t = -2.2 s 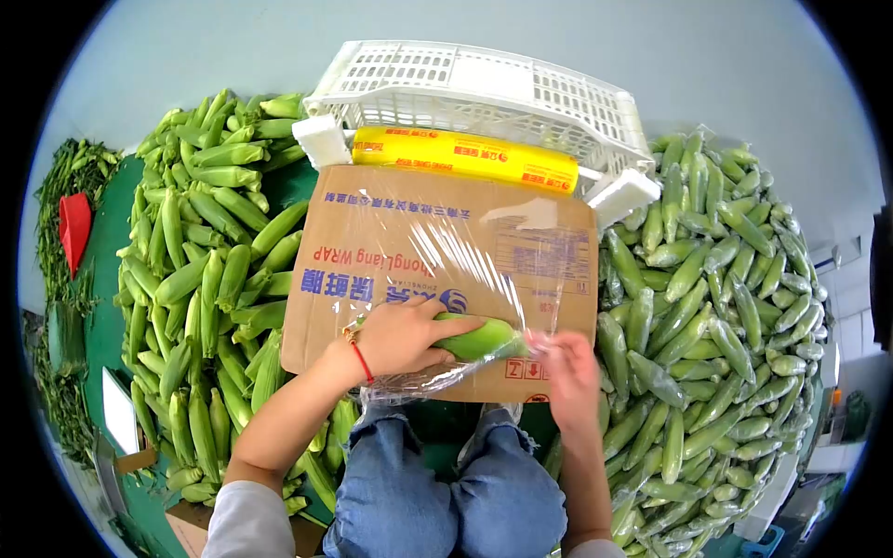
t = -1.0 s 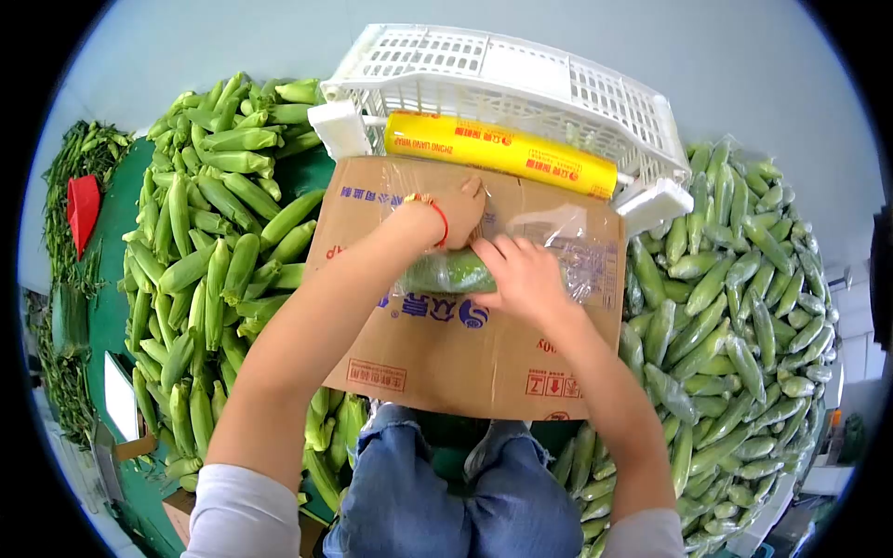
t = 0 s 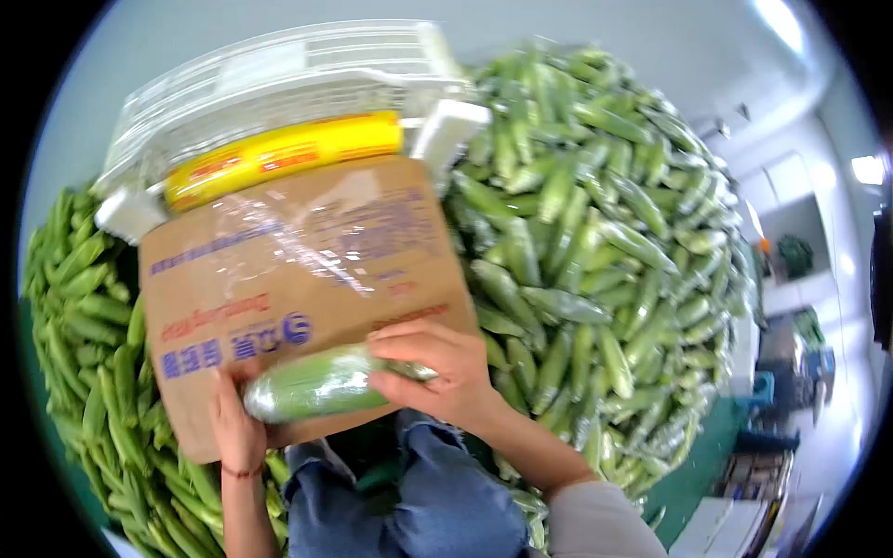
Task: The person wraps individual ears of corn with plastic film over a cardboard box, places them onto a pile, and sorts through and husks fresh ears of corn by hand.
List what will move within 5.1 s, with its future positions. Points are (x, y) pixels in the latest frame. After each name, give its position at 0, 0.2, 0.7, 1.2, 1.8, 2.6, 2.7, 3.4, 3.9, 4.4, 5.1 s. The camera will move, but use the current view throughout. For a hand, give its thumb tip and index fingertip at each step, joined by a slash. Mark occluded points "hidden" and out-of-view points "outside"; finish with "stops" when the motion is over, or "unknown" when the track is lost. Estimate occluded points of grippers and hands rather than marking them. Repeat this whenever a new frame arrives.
yellow roll of plastic film: (285, 156) (285, 156) (285, 156) (277, 154) (266, 159) (266, 159) (266, 159) (275, 156) (286, 151) stops
green ear of corn: (335, 382) (369, 426) (580, 231) hidden hidden hidden hidden hidden hidden hidden hidden
green ear of corn: (116, 389) (116, 389) (116, 389) (116, 389) (121, 388) (274, 359) (264, 338) (287, 394) (245, 369) (276, 398) (365, 414)
left hand: (218, 366)/(259, 363) (293, 424)/(331, 422) (380, 410)/(382, 352) (206, 307)/(204, 305) (139, 399)/(119, 386) (274, 400)/(254, 353) (269, 422)/(241, 391) (299, 376)/(260, 327) (264, 267)/(263, 209) (256, 337)/(224, 272) (284, 417)/(313, 418)
right hand: (375, 383)/(368, 334) (389, 387)/(373, 331) (602, 228)/(582, 221) (394, 269)/(394, 265) (430, 364)/(432, 363) (328, 357)/(336, 310) (313, 338)/(324, 292) (306, 370)/(327, 341) (312, 373)/(291, 326) (340, 359)/(290, 399) (428, 348)/(392, 337)

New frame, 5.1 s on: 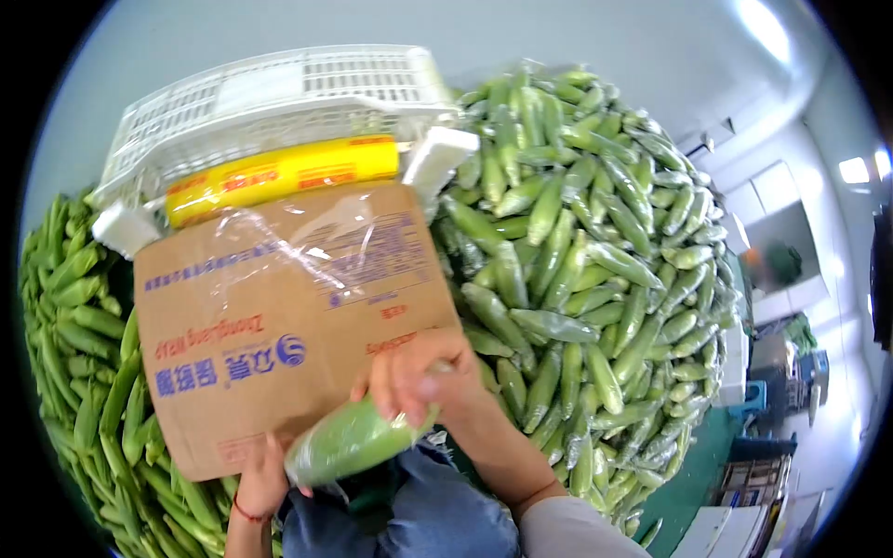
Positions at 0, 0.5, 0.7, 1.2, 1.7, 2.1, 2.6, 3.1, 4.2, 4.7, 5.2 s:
yellow roll of plastic film: (282, 173) (282, 173) (282, 173) (282, 173) (282, 173) (282, 173) (274, 177) (265, 180) stops
green ear of corn: (363, 432) (495, 345) (599, 298) (599, 309) stops
green ear of corn: (190, 488) (190, 488) (190, 488) (190, 488) (190, 488) (190, 488) (190, 488) (190, 488) (293, 366) (298, 347) (302, 355)
left hand: (281, 436)/(309, 438) (468, 436)/(476, 386) (453, 465)/(464, 419) (422, 482)/(426, 436) (407, 504)/(400, 459) (311, 493)/(296, 451) (167, 317)/(165, 314) (205, 492)/(186, 484) (288, 406)/(273, 362) (245, 326)/(243, 324) (260, 303)/(237, 287)
right hand: (423, 370)/(388, 360) (521, 323)/(489, 321) (625, 296)/(605, 292) (578, 324)/(576, 319) (463, 342)/(467, 321) (399, 358)/(388, 334) (389, 291)/(391, 290) (430, 386)/(429, 389) (329, 356)/(330, 327) (310, 331)/(322, 326) (302, 388)/(285, 344)

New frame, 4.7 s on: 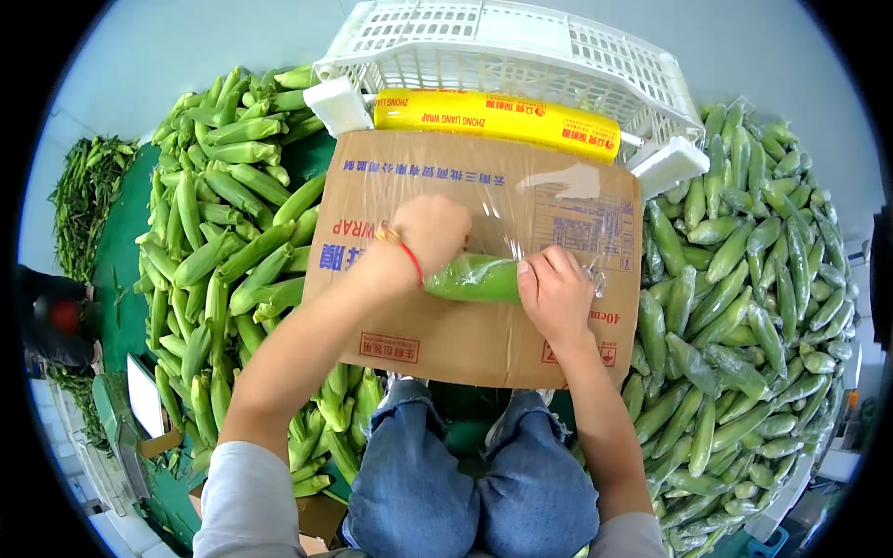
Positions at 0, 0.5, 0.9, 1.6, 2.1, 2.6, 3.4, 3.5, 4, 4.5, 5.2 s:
green ear of corn: (491, 279) (499, 288) (476, 327) (469, 410) (497, 331) (553, 343) (773, 340) (772, 333) hidden hidden hidden
green ear of corn: hidden hidden hidden hidden hidden hidden hidden hidden hidden (298, 315) (498, 318)
left hand: (452, 238)/(448, 235) (482, 224)/(462, 200) (469, 335)/(464, 278) (475, 191)/(474, 155) (470, 233)/(481, 209) (419, 305)/(458, 342) (451, 339)/(461, 294) (424, 310)/(424, 261) (324, 298)/(324, 294) (299, 343)/(282, 314) (446, 350)/(470, 312)
right hand: (520, 269)/(530, 270) (488, 317)/(499, 271) (487, 346)/(496, 290) (508, 433)/(512, 381) (539, 306)/(446, 340) (612, 332)/(635, 269) (765, 342)/(772, 355) (731, 322)/(750, 316) (619, 318)/(618, 318) (583, 358)/(583, 357) (584, 372)/(585, 367)

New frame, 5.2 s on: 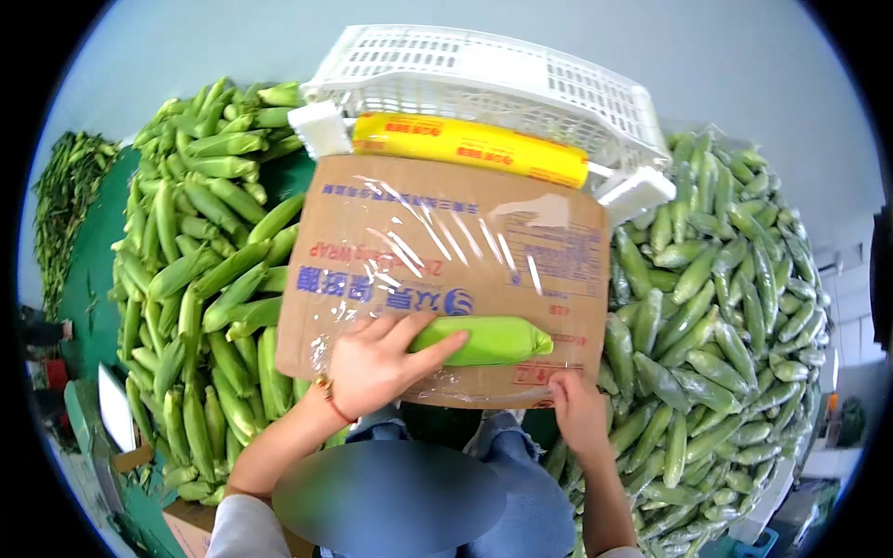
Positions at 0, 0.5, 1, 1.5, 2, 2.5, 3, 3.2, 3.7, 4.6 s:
green ear of corn: (472, 340) (452, 307) (464, 341) (460, 310) (449, 271) (520, 375) (447, 350) (479, 367) (584, 341) hidden
left hand: (422, 371)/(445, 335) (404, 375)/(398, 342) (439, 328)/(436, 304) (465, 315)/(459, 294) (458, 240)/(469, 190) (476, 295)/(494, 256) (389, 252)/(406, 254) (377, 322)/(400, 335) (517, 406)/(508, 327) (309, 506)/(317, 516)
right hand: (554, 391)/(555, 387) (488, 312)/(509, 288) (492, 320)/(509, 326) (472, 338)/(480, 291) (465, 299)/(474, 259) (511, 394)/(500, 385) (489, 356)/(447, 357) (537, 370)/(533, 343) (576, 365)/(588, 305) (626, 351)/(632, 335)

